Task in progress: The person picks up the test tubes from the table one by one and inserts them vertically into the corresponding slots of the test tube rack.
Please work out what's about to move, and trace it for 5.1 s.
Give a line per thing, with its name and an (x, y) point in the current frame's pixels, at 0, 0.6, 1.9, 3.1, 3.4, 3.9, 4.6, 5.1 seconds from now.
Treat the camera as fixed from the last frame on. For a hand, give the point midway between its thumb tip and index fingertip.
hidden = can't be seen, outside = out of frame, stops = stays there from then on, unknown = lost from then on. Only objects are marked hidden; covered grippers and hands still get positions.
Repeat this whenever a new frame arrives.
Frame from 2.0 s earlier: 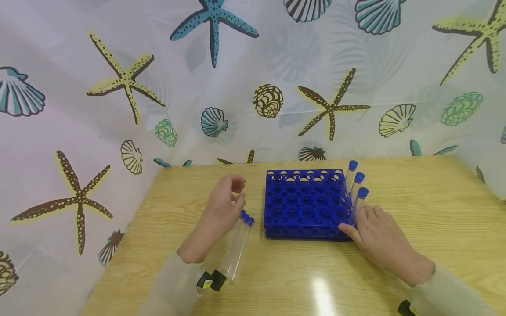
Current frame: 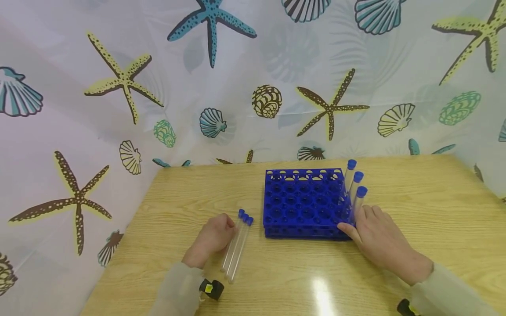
clear test tube with blue cap: (232, 241) (229, 239) (259, 203) (319, 191) (329, 194) (335, 201) (337, 210) (337, 211)
left hand: (238, 224) (234, 223) (261, 190) (317, 184) (326, 188) (331, 194) (334, 204) (334, 206)

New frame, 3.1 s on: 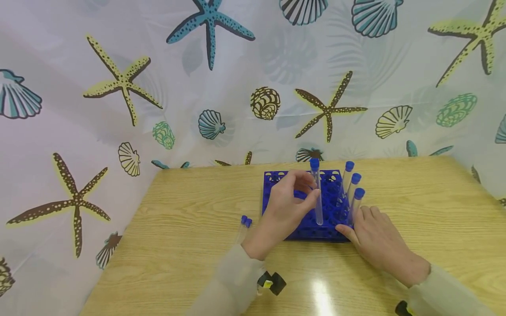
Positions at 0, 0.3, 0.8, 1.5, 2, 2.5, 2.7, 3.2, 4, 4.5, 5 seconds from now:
clear test tube with blue cap: (317, 192) (327, 195) (333, 202) (335, 211) stops
left hand: (315, 185) (324, 189) (329, 196) (332, 205) (332, 207) (322, 203) (310, 198) (271, 196) (241, 213) (238, 228) (238, 231)

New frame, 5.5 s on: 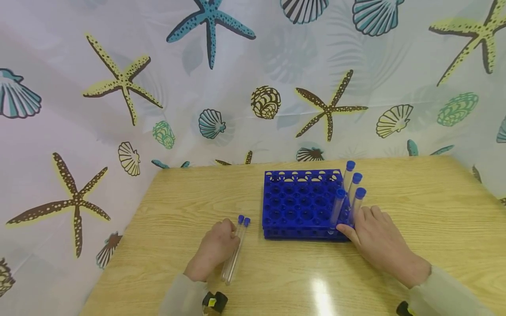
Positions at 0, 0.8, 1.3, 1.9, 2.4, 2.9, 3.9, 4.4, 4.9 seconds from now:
clear test tube with blue cap: (232, 248) (230, 243) (239, 234) (254, 221) (276, 211) (297, 201) (325, 182) (329, 183) (330, 185)
left hand: (238, 230) (237, 225) (245, 217) (260, 203) (280, 195) (298, 187) (324, 174) (327, 174) (329, 177)

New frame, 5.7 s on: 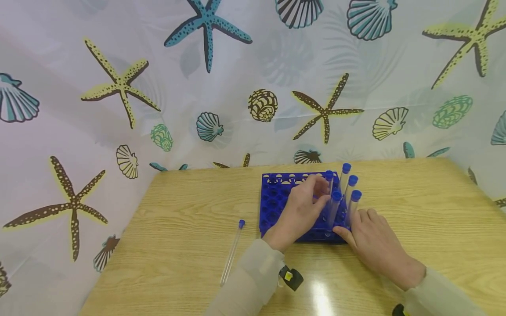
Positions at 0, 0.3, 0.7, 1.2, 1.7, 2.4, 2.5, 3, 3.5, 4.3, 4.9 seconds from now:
left hand: (326, 189) (327, 191) (327, 191) (323, 189) (308, 188) (272, 195) (266, 196) (245, 205) (239, 223) (238, 246) (238, 247)

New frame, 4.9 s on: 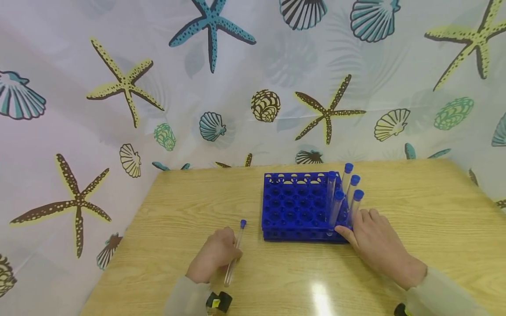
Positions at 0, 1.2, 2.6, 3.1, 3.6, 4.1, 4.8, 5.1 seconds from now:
clear test tube with blue cap: (235, 254) (241, 222) (271, 179) (298, 175) (315, 172) (323, 171) (329, 179) (329, 183)
left hand: (240, 246) (246, 213) (274, 177) (297, 175) (314, 172) (322, 172) (327, 178) (327, 183)

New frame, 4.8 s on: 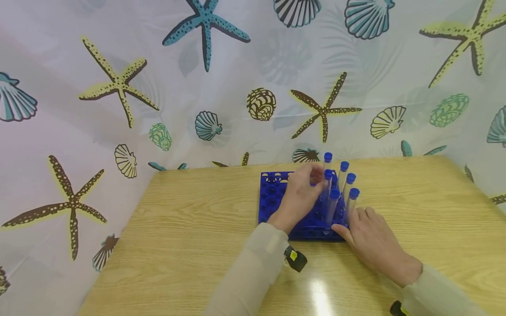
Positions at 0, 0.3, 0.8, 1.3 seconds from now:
left hand: (323, 177) (323, 181) (322, 185) (314, 184)

